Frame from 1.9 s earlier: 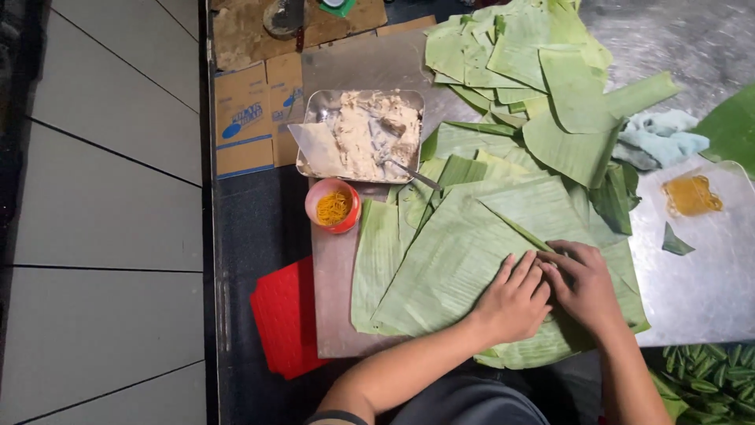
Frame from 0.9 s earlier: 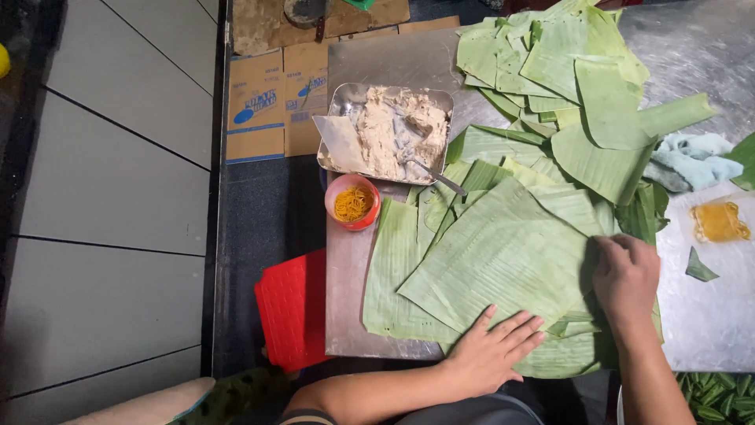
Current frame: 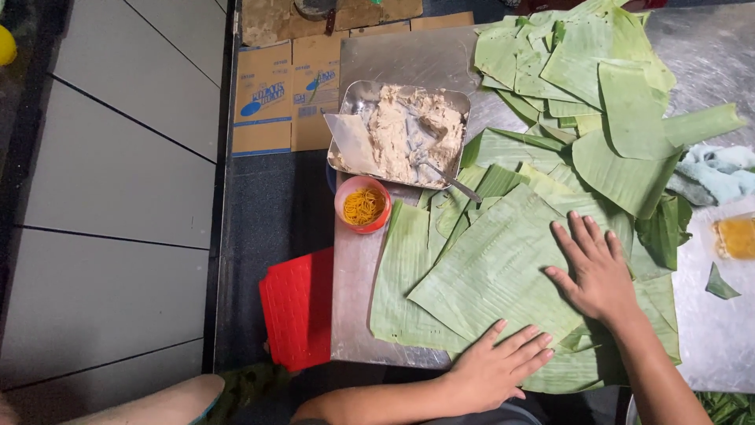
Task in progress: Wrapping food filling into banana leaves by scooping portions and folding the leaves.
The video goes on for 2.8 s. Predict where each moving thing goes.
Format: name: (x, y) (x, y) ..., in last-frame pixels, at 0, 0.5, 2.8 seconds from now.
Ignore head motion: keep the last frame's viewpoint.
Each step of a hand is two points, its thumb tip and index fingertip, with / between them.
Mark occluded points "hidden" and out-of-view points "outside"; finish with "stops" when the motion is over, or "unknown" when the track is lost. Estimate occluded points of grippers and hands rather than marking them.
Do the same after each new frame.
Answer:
large banana leaf sheet: (507, 269) (542, 281) (542, 281)
left hand: (524, 397)/(551, 350) (518, 415)/(533, 365) (491, 340)/(499, 310)
right hand: (548, 269)/(555, 223) (582, 248)/(588, 201) (658, 262)/(674, 270)

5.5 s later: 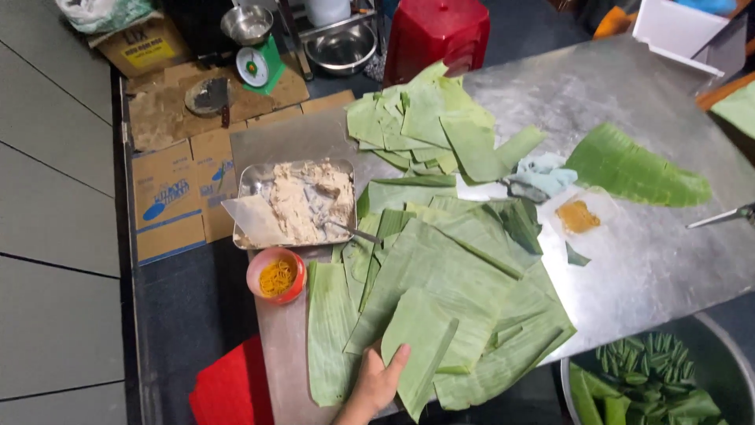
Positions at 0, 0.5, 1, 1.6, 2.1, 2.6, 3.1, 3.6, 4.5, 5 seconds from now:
small rounded banana leaf piece: (419, 344) (413, 335) (378, 336) (391, 371) (390, 343) (369, 320) (361, 292) (366, 287) (374, 286) (374, 285)
metal spoon: (348, 229) (348, 229) (348, 229) (347, 224) (347, 224) (321, 230) (321, 227) (336, 212) (335, 238) (336, 236)
left hand: (406, 345)/(410, 337) (399, 337)/(405, 325) (357, 345)/(370, 336) (366, 370)/(388, 347) (370, 343)/(394, 318) (350, 317)/(327, 256) (332, 286)/(331, 260) (344, 293)/(316, 256) (351, 293)/(321, 254) (352, 292)/(326, 254)

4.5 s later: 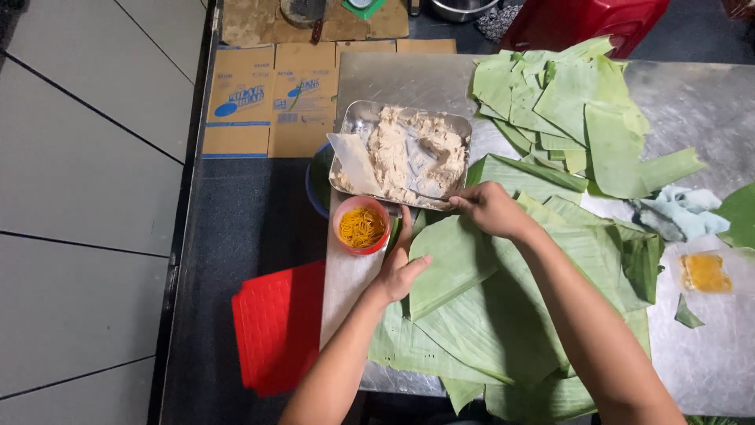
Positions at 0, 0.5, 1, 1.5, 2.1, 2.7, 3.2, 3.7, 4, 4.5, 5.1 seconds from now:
small rounded banana leaf piece: (451, 261) (450, 259) (447, 256) (436, 255) (487, 272) (488, 268) (523, 285) (480, 265) (457, 261) (467, 253) (513, 274)
metal spoon: (429, 198) (430, 197) (434, 184) (521, 254) (522, 290) (547, 300) (552, 305) (558, 295) (545, 283) (549, 281) (530, 290)
dollop of pale filling: hidden hidden (396, 182) (495, 241) (494, 271) (507, 278) (525, 288) (489, 266) (459, 255) (474, 247) (515, 266)
left hand: (428, 260)/(407, 210) (428, 260)/(411, 211) (424, 257)/(419, 216) (418, 274)/(421, 261) (483, 323)/(460, 292) (478, 317)/(475, 280) (527, 330)/(516, 276) (470, 291)/(463, 260) (451, 294)/(443, 268) (465, 289)/(459, 283) (514, 311)/(504, 263)
right hand: (447, 199)/(440, 202) (449, 193)/(442, 200) (463, 187)/(459, 199) (576, 266)/(553, 272) (556, 307)/(541, 298) (578, 312)/(568, 306) (579, 318)/(572, 316) (599, 320)/(591, 316) (585, 305)/(568, 303) (549, 311)/(549, 331) (546, 310)/(538, 327)

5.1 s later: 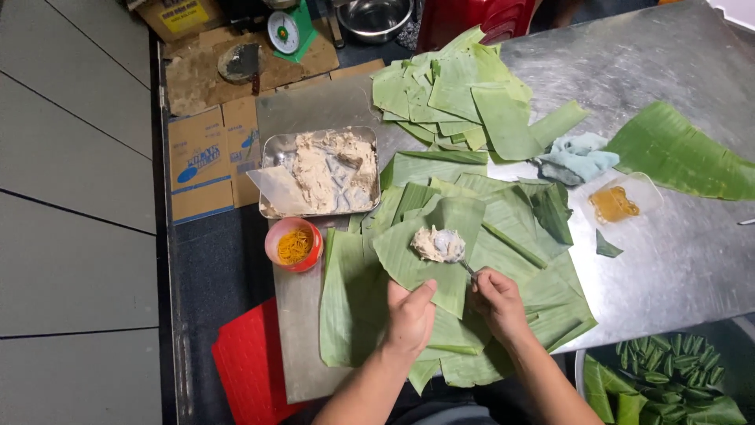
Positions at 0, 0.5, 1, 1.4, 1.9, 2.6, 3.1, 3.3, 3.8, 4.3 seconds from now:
small rounded banana leaf piece: (428, 250) (392, 243) (394, 287) (399, 290) (397, 287) (404, 292) (397, 288) (395, 289) (392, 286) (411, 279)
metal spoon: (461, 262) (481, 269) (385, 185) (341, 189) (334, 188) (352, 201) (353, 200) (351, 201) (349, 191) (451, 289)
dollop of pale filling: (428, 243) (391, 235) (394, 278) (399, 283) (396, 280) (403, 283) (397, 281) (397, 282) (394, 280) (409, 271)
left hand: (435, 282)/(420, 243) (395, 273)/(384, 252) (389, 317)/(384, 303) (393, 313)/(381, 307) (389, 315)/(382, 316) (393, 326)/(389, 311) (389, 319)/(384, 296) (388, 318)/(384, 304) (387, 316)/(380, 294) (400, 307)/(392, 274)
right hand: (479, 276)/(479, 294) (504, 285)/(505, 307) (406, 199)/(420, 202) (358, 193)/(373, 194) (348, 194)/(353, 189) (382, 200)/(388, 205) (369, 194)/(370, 201) (364, 195)/(369, 204) (368, 184)/(370, 202) (475, 290)/(466, 284)

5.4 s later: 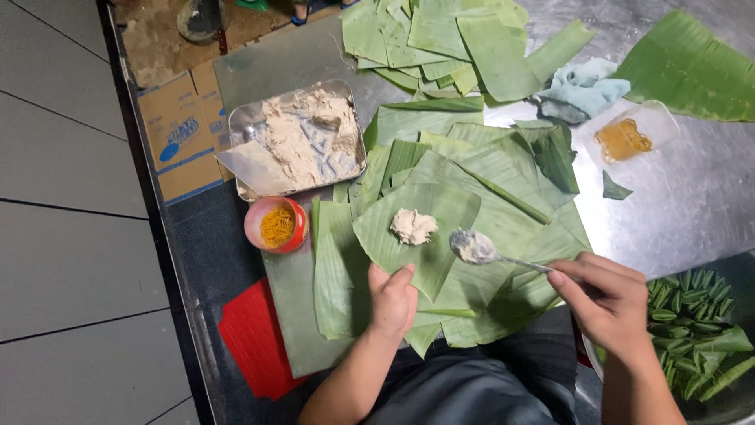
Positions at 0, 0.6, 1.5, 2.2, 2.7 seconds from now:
small rounded banana leaf piece: (415, 234) (404, 227) (385, 233) (382, 252) (372, 261)
metal spoon: (510, 260) (485, 247) (435, 237) (347, 162) (356, 160)
dollop of pale filling: (413, 227) (406, 224) (387, 229) (383, 243) (375, 254)
left hand: (412, 268)/(395, 232) (407, 262)/(398, 239) (388, 262)/(370, 234) (384, 280)/(369, 265) (374, 291)/(360, 266)
right hand: (549, 274)/(545, 270) (520, 257)/(512, 255) (472, 247)/(465, 245) (373, 163)/(363, 168) (483, 214)/(479, 211)

